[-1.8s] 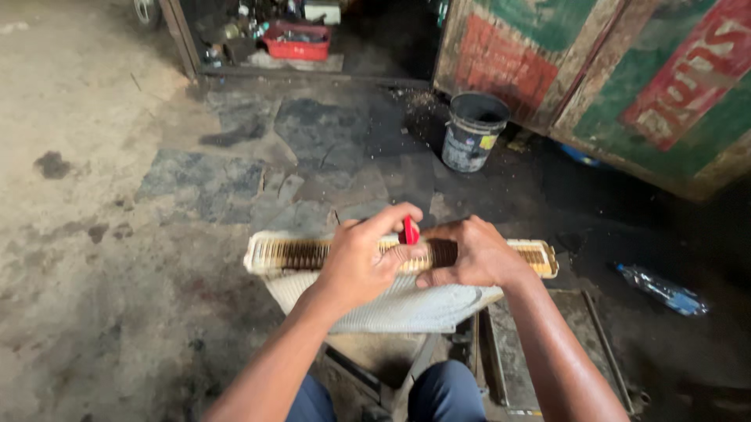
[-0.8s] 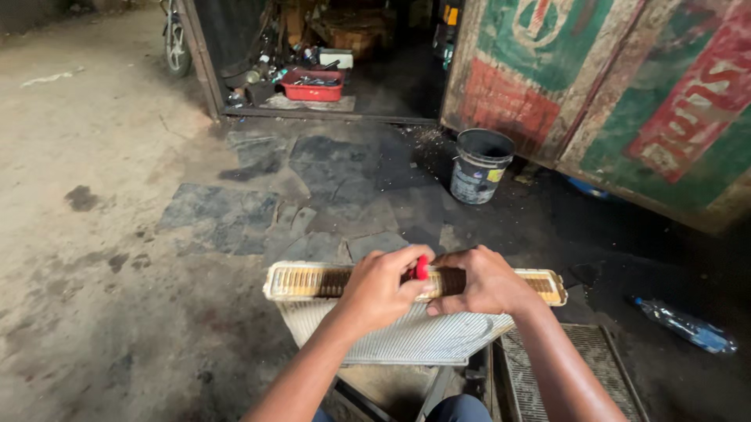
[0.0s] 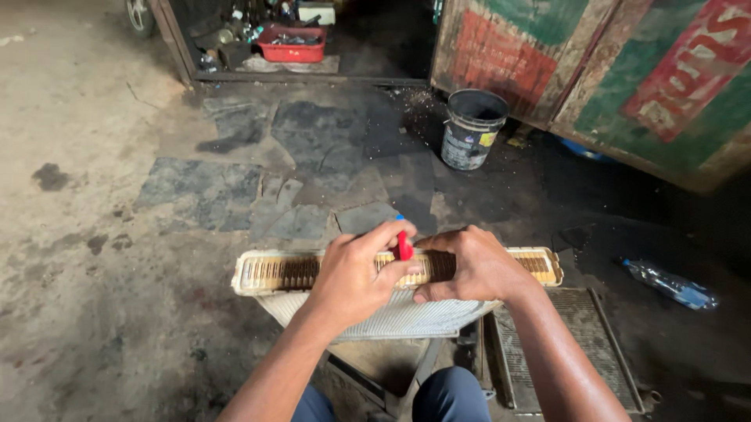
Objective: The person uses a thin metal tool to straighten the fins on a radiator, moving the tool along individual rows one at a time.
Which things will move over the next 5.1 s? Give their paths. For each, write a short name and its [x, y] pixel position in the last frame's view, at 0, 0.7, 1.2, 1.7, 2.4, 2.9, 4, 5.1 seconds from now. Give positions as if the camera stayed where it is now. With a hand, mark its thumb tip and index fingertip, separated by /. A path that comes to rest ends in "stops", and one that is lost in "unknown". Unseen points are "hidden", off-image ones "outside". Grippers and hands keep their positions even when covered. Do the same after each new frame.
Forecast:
thin metal rod with red handle: [404, 246] [409, 199] [409, 100] [369, 79] [391, 91] [395, 138] [422, 154] [403, 247]
left hand: [417, 265]/[411, 230] [424, 221]/[411, 172] [440, 178]/[431, 118] [400, 104]/[381, 30] [406, 149]/[412, 79] [403, 154]/[408, 153] [437, 169]/[438, 164] [380, 307]/[371, 245]
right hand: [423, 301]/[417, 250] [413, 300]/[410, 244] [420, 298]/[421, 260] [419, 298]/[416, 249] [418, 299]/[415, 245] [421, 291]/[417, 242] [423, 296]/[426, 261] [415, 270]/[411, 208]

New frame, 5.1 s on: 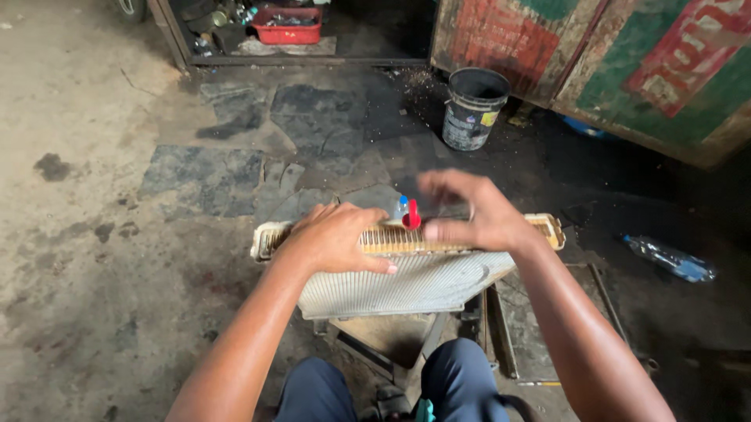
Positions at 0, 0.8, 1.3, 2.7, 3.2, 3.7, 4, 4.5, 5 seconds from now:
thin metal rod with red handle: [412, 218] [416, 221] [419, 218] [396, 228] [425, 208] [403, 232] [410, 233] [400, 237] [436, 183]
left hand: [389, 276]/[379, 218] [394, 279]/[380, 229] [392, 285]/[375, 239] [393, 276]/[371, 235] [390, 282]/[375, 235] [393, 284]/[366, 241] [394, 282]/[381, 232] [392, 282]/[358, 238] [394, 279]/[382, 227]
right hand: [424, 238]/[418, 181] [394, 155]/[382, 159] [402, 147]/[388, 147] [381, 188]/[370, 192] [415, 124]/[398, 130] [392, 203]/[385, 199] [392, 166]/[380, 169] [389, 190]/[381, 196] [440, 41]/[422, 56]

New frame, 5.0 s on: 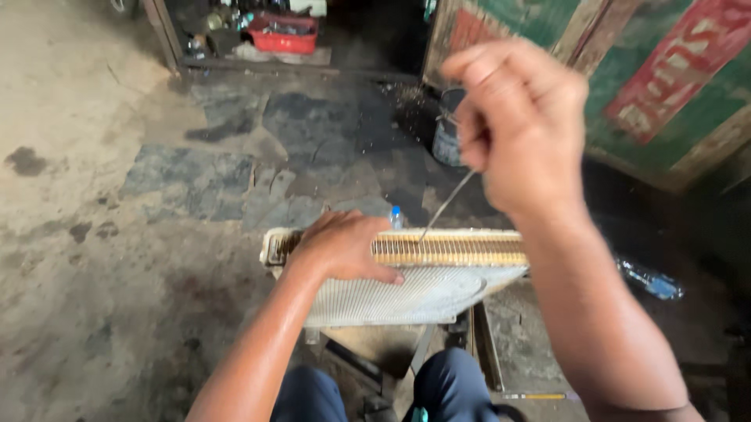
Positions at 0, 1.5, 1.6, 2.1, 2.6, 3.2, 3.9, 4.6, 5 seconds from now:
thin metal rod with red handle: [460, 188] [494, 131] [493, 129] [491, 130] [421, 218] [456, 193] [426, 224] [437, 213] [407, 238]
left hand: [398, 283]/[385, 231] [396, 293]/[412, 216] [395, 292]/[411, 215] [395, 292]/[412, 217] [395, 288]/[391, 210] [396, 287]/[372, 241] [397, 288]/[373, 239] [396, 294]/[371, 247] [396, 290]/[378, 243]
right hand: [474, 54]/[453, 67] outside/[514, 9] outside/[503, 5] outside/[498, 5] [413, 131]/[396, 143] [452, 133]/[433, 135] [410, 171]/[397, 169] [419, 142]/[405, 144] [389, 189]/[379, 195]

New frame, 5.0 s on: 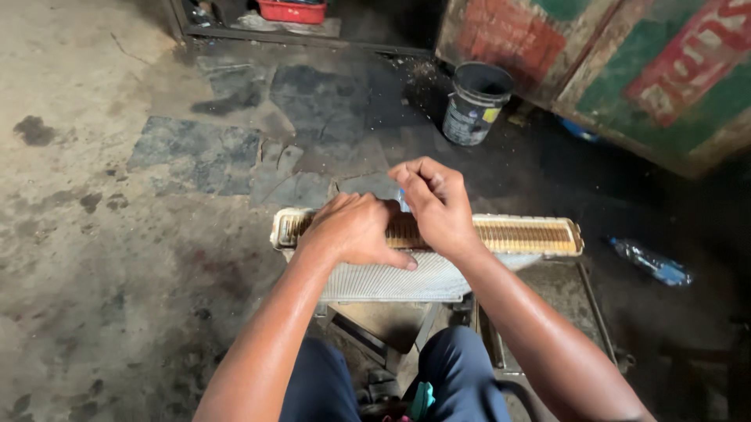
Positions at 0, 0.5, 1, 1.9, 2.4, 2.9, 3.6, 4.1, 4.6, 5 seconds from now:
thin metal rod with red handle: [420, 223] [459, 190] [426, 223] [431, 206] [481, 174] [542, 127] [533, 131] [455, 159] [501, 165] [487, 164]
right hand: [403, 172]/[393, 178] [457, 101]/[443, 105] [402, 173]/[393, 180] [400, 201]/[396, 182] [469, 180]/[489, 122] [671, 42]/outside [647, 40]/outside [440, 147]/[438, 116] [496, 128]/[509, 122] [494, 111]/[470, 118]

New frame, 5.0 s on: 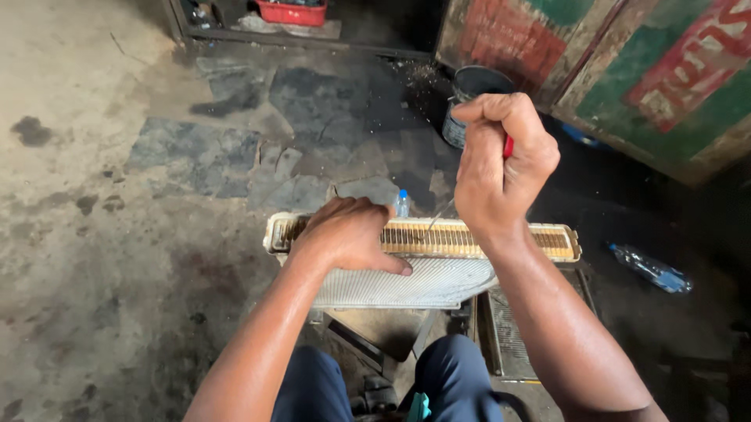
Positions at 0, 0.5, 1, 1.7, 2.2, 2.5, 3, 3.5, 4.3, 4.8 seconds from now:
thin metal rod with red handle: [481, 172] [475, 161] [490, 160] [490, 172] [486, 175] [474, 166] [510, 146] [487, 174] [458, 210] [472, 175]
right hand: [488, 120]/[464, 127] [511, 53]/[477, 59] [536, 83]/[508, 92] [494, 112]/[477, 119] [491, 109]/[473, 122] [465, 117]/[447, 121] [566, 39]/[546, 44] [500, 102]/[484, 103] [474, 112]/[478, 148] [499, 84]/[490, 125]

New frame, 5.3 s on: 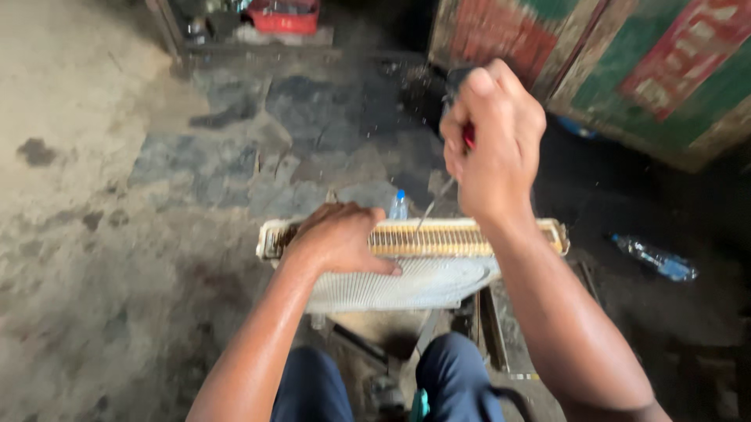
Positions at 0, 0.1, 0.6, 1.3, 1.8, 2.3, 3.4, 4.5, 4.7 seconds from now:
thin metal rod with red handle: [453, 177] [440, 200] [443, 168] [455, 157] [478, 102] [446, 128] hidden [455, 122] [465, 119]
left hand: [392, 280]/[368, 236] [393, 281]/[367, 236] [399, 275]/[379, 217] [518, 128]/[514, 124] [517, 105]/[509, 109] [475, 107]/[478, 125] [503, 86]/[498, 104] [484, 110]/[473, 133] [496, 112]/[477, 142]
right hand: [466, 97]/[460, 137] [442, 98]/[444, 139] [449, 200]/[414, 121] [425, 276]/[412, 220] [429, 284]/[416, 233] [428, 271]/[416, 209] [428, 270]/[419, 226] [430, 271]/[415, 221] [428, 271]/[409, 217]

